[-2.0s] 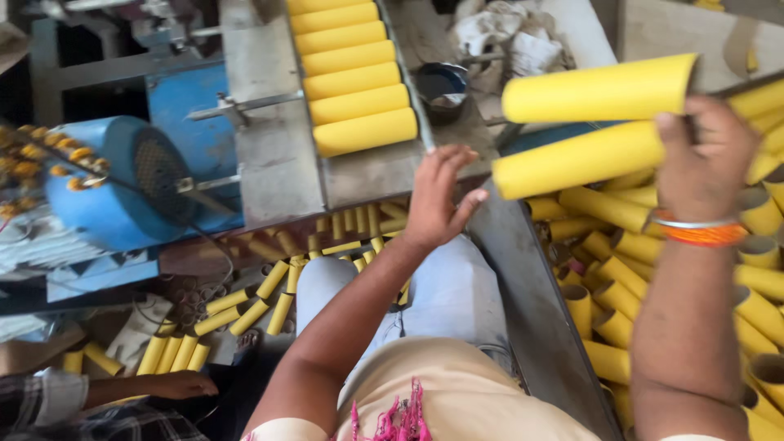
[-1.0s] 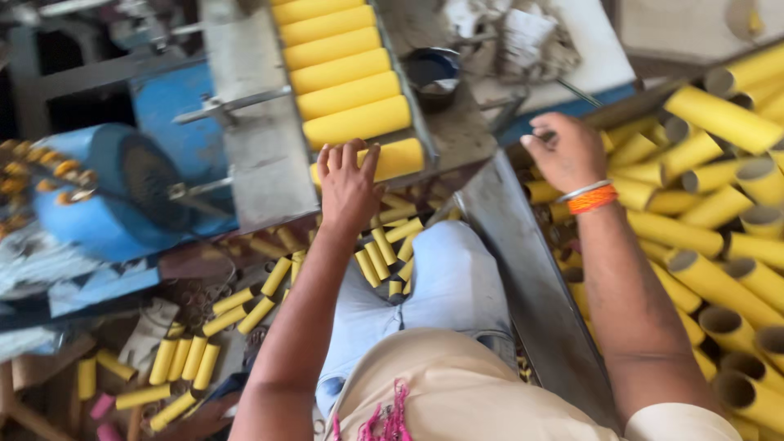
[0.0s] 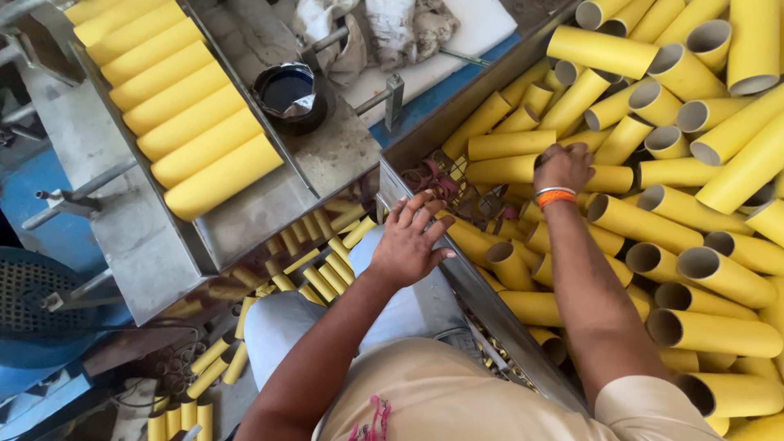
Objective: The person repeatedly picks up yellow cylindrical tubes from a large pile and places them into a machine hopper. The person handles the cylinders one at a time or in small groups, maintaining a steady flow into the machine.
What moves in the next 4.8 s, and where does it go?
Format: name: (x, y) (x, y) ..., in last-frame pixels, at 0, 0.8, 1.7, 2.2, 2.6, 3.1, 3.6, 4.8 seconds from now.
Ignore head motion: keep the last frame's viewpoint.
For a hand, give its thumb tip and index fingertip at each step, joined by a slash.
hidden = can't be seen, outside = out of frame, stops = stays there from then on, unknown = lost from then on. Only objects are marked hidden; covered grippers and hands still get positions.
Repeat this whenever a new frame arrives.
pair of yellow cardboard tubes: (527, 159) (327, 200) (171, 242) (134, 227) stops
pair of yellow cardboard tubes: hidden hidden hidden hidden hidden hidden (418, 202) (237, 195)
left hand: (453, 256)/(451, 220) (366, 255)/(315, 218) (292, 223)/(268, 190) (394, 247)/(385, 216) (397, 259)/(391, 230) (381, 267)/(370, 241) (323, 245)/(273, 194) (293, 227)/(269, 174)
right hand: (548, 160)/(548, 157) (461, 111)/(459, 98) (439, 150)/(435, 134) (479, 232)/(468, 225) (505, 262)/(494, 251) (461, 205)/(457, 192) (457, 163)/(458, 147) (362, 145)/(361, 137)

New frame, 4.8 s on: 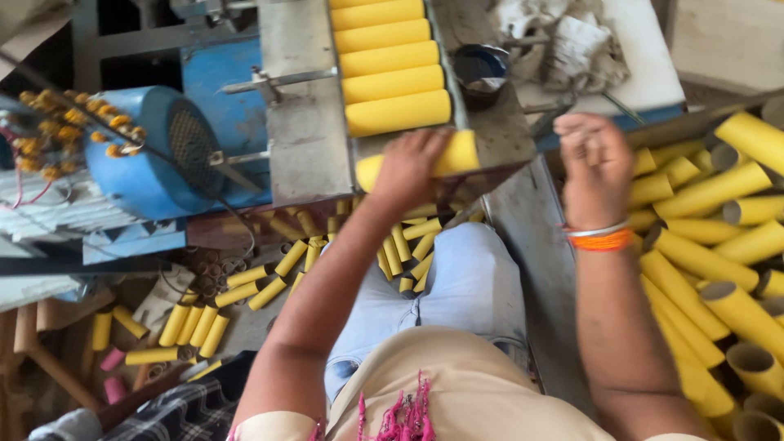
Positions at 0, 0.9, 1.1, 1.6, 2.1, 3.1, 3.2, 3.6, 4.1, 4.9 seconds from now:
pair of yellow cardboard tubes: (408, 135) (397, 73) stops
pair of yellow cardboard tubes: hidden hidden hidden (669, 208) (444, 138) (426, 99) stops
pair of yellow cardboard tubes: hidden hidden hidden hidden hidden hidden hidden (579, 190) (609, 181) (598, 186)
left hand: (438, 182)/(450, 128) (553, 270)/(571, 235) (554, 267)/(569, 235) (571, 272)/(582, 219) (439, 186)/(435, 144) (484, 192)/(502, 160) (535, 213)/(556, 185) (555, 233)/(564, 217) (569, 196)/(583, 188) (587, 193)/(584, 188)
right hand: (571, 133)/(567, 127) (598, 276)/(603, 268) (601, 276)/(589, 271) (736, 220)/(724, 209) (496, 127)/(515, 95) (605, 204)/(607, 190) (594, 229)/(601, 213) (600, 207)/(619, 189) (586, 231)/(594, 217) (604, 226)/(630, 198)

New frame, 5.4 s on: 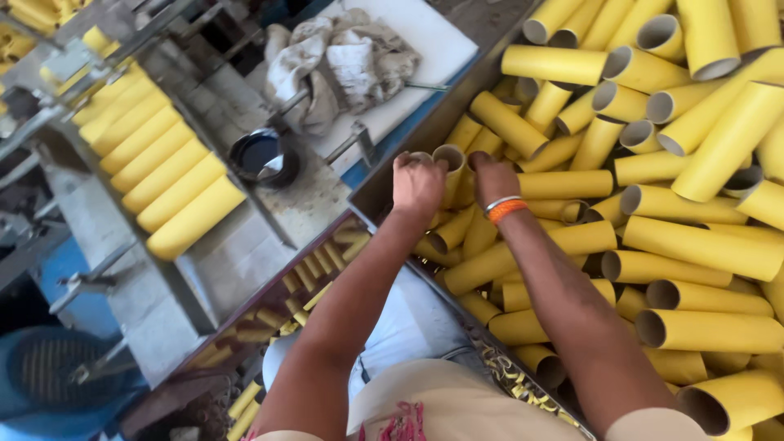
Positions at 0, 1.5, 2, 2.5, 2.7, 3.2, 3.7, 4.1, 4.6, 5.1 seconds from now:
pair of yellow cardboard tubes: (439, 178) (230, 248) (192, 247) (173, 218) stops
pair of yellow cardboard tubes: (478, 196) (301, 265) (302, 258) (293, 249) (278, 250) (220, 267) (186, 242) stops
yellow cardboard tube: hidden hidden hidden hidden hidden hidden hidden hidden (434, 197) (283, 208)
yellow cardboard tube: hidden hidden hidden hidden hidden hidden hidden hidden (449, 223) (272, 278)
left hand: (436, 169)/(436, 169) (176, 276)/(157, 280) (176, 303)/(153, 299) (182, 313)/(174, 305) (183, 312)/(177, 304) (229, 294)/(172, 277) (297, 263)/(257, 242) (400, 245)/(392, 220) (394, 247)/(384, 215) (305, 299)/(249, 263)
right hand: (480, 172)/(473, 162) (317, 232)/(310, 203) (319, 229)/(313, 202) (308, 217)/(302, 193) (286, 214)/(280, 190) (296, 208)/(290, 192) (440, 232)/(440, 206) (414, 233)/(403, 218) (444, 193)/(435, 185) (320, 201)/(311, 175)

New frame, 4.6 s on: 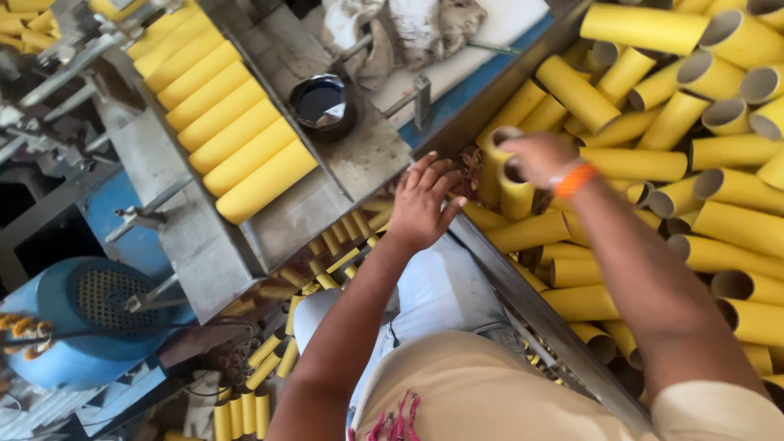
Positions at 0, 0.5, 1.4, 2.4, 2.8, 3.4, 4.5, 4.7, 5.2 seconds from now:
yellow cardboard tube: (496, 164) (362, 149) (276, 181) (245, 157) (245, 157) (245, 157) (245, 157) (245, 157) hidden
yellow cardboard tube: (517, 189) (380, 194) (309, 51) (293, 164) (295, 202) (256, 170) (256, 170) (256, 170) hidden
pair of yellow cardboard tubes: hidden hidden hidden (518, 140) (518, 140) (521, 141) (403, 133) (288, 189) (271, 195)
left hand: (465, 201)/(458, 169) (384, 234)/(341, 189) (294, 207)/(238, 185) (307, 216)/(250, 187) (310, 222)/(291, 179) (489, 189)/(484, 159) (403, 226)/(344, 165) (334, 215)/(280, 164) (305, 226)/(264, 192)
right hand: (511, 160)/(502, 151) (410, 140)/(407, 112) (304, 51)/outside (303, 147)/(311, 107) (398, 160)/(401, 135) (531, 132)/(546, 92) (465, 103)/(475, 56) (317, 151)/(308, 124) (430, 167)/(431, 149)

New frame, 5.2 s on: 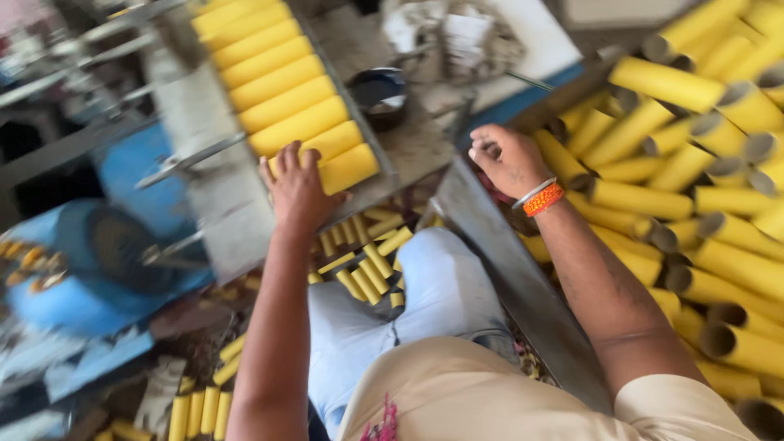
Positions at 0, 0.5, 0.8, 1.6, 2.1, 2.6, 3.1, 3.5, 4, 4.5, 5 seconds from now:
pair of yellow cardboard tubes: (322, 159) (304, 129) (304, 129) (304, 129) (304, 129) (304, 129) hidden hidden hidden hidden hidden
pair of yellow cardboard tubes: hidden hidden (615, 202) (583, 202) (402, 146) (325, 171) (301, 135) stops
pair of yellow cardboard tubes: hidden hidden hidden hidden hidden hidden hidden hidden (593, 146) (366, 158) (319, 167)
left hand: (346, 195)/(317, 155) (525, 202)/(527, 185) (516, 210)/(507, 189) (544, 203)/(537, 166) (440, 194)/(420, 129) (353, 205)/(335, 158) (538, 208)/(540, 179) (521, 218)/(522, 190) (541, 177)/(523, 132) (383, 197)/(362, 152) (357, 202)/(338, 161)
right hand: (474, 156)/(477, 141) (578, 182)/(582, 169) (601, 176)/(598, 178) (608, 206)/(593, 193) (457, 130)/(452, 108) (471, 136)/(465, 129) (551, 217)/(561, 203) (543, 244)/(546, 237) (640, 138)/(635, 122) (406, 134)/(399, 122) (466, 146)/(464, 131)

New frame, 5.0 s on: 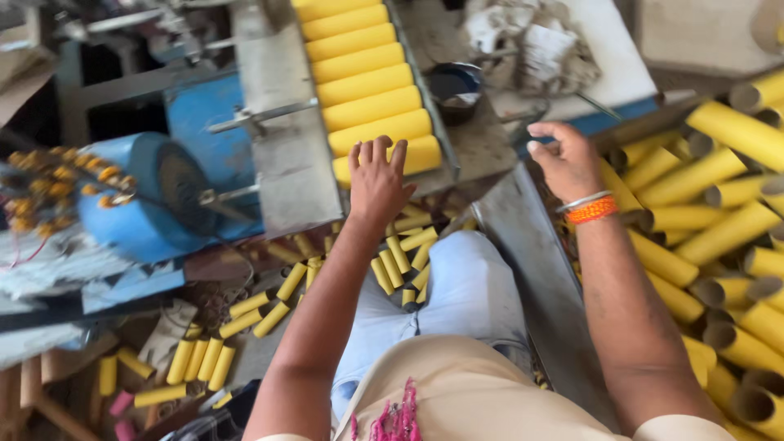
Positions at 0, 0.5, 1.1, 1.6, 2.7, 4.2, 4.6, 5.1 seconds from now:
pair of yellow cardboard tubes: (383, 146) (372, 121) (372, 121) (372, 121) (372, 121) hidden hidden hidden
pair of yellow cardboard tubes: hidden hidden (670, 181) (618, 181) (382, 148) (385, 114) stops
pair of yellow cardboard tubes: hidden hidden hidden hidden hidden (641, 209) (640, 202) (598, 204)
left hand: (413, 185)/(404, 143) (580, 210)/(586, 186) (552, 204)/(548, 186) (585, 194)/(587, 164) (397, 180)/(383, 151) (567, 199)/(557, 184) (577, 196)/(563, 185) (577, 198)/(564, 185)
right hand: (531, 149)/(531, 133) (599, 223)/(607, 211) (699, 171)/(716, 153) (630, 180)/(632, 167) (435, 125)/(434, 114) (596, 198)/(590, 186) (692, 178)/(696, 160) (634, 189)/(627, 179)

